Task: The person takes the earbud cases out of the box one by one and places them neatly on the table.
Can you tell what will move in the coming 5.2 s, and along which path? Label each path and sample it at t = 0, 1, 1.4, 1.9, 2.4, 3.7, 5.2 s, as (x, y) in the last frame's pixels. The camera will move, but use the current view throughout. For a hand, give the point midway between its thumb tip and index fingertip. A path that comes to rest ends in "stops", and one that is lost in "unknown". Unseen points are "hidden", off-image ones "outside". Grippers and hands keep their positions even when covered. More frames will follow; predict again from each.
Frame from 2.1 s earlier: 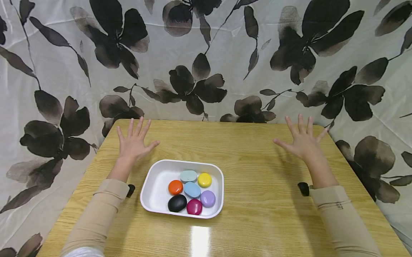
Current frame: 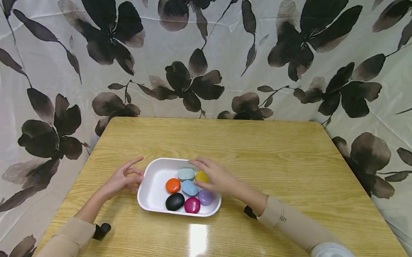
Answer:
light blue oval earbud case: (189, 188) (188, 188) (188, 188) (188, 185) (208, 153) (241, 144) (241, 145)
right hand: (196, 173) (186, 190) (187, 190) (188, 186) (208, 152) (243, 140) (181, 177)

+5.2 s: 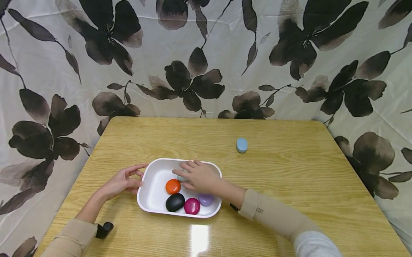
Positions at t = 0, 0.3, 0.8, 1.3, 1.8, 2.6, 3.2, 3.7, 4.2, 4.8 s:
pale mint oval earbud case: (184, 176) (184, 176) (185, 176) (185, 176) (200, 152) (257, 138) (257, 144) stops
right hand: (182, 179) (182, 181) (185, 182) (185, 179) (201, 152) (260, 136) (260, 141) (259, 134) (211, 147) (177, 204)

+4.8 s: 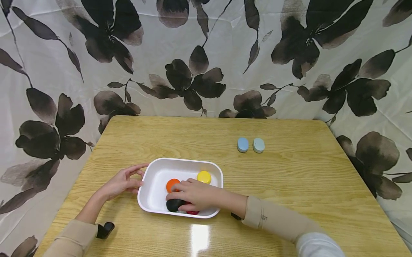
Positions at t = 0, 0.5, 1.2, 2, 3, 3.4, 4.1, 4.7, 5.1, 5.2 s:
black oval earbud case: (176, 203) (175, 203) (177, 202) (183, 178) (267, 137) (273, 144) stops
right hand: (178, 204) (176, 210) (177, 208) (182, 183) (268, 134) (275, 141) (277, 143) (278, 142) (277, 139) (273, 134)

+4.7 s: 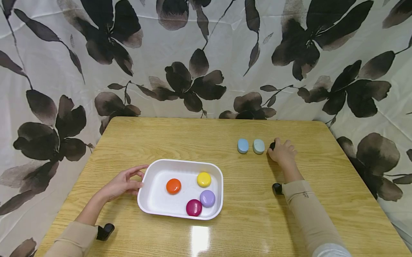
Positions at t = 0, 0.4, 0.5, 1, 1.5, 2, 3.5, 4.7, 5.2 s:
magenta round earbud case: (194, 208) (194, 208) (194, 208) (194, 208) (193, 209) (197, 181) hidden (245, 164) (245, 164)
lavender round earbud case: (207, 198) (207, 198) (207, 198) (207, 198) (207, 198) (207, 198) (207, 198) (206, 201) (232, 156)
right hand: (278, 144) (277, 141) (274, 136) (207, 166) (197, 212) (199, 185) (225, 161) (207, 205) (231, 158)

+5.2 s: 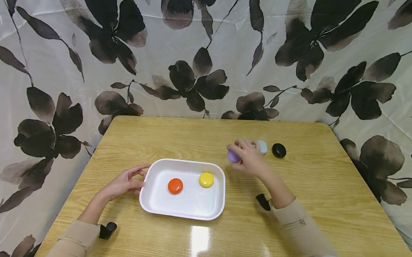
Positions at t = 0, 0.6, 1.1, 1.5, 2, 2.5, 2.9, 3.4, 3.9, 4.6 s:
lavender round earbud case: (234, 156) (266, 164) stops
yellow round earbud case: (207, 180) (207, 180) (207, 180) (207, 180) (207, 180) (205, 180) (203, 183) (241, 154) (280, 160) (284, 168)
right hand: (233, 158) (267, 164) (261, 160) (221, 164) (203, 180) (204, 185) (204, 185) (240, 156) (279, 160) (283, 167)

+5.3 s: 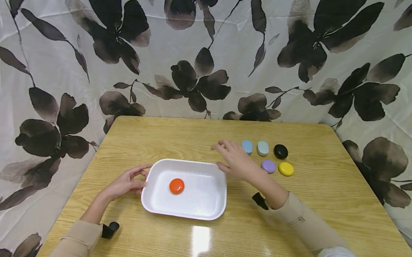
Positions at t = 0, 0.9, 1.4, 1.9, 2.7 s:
orange round earbud case: (177, 186) (177, 186) (176, 187) (172, 178) (235, 164)
right hand: (219, 157) (177, 187) (178, 190) (174, 182) (232, 166)

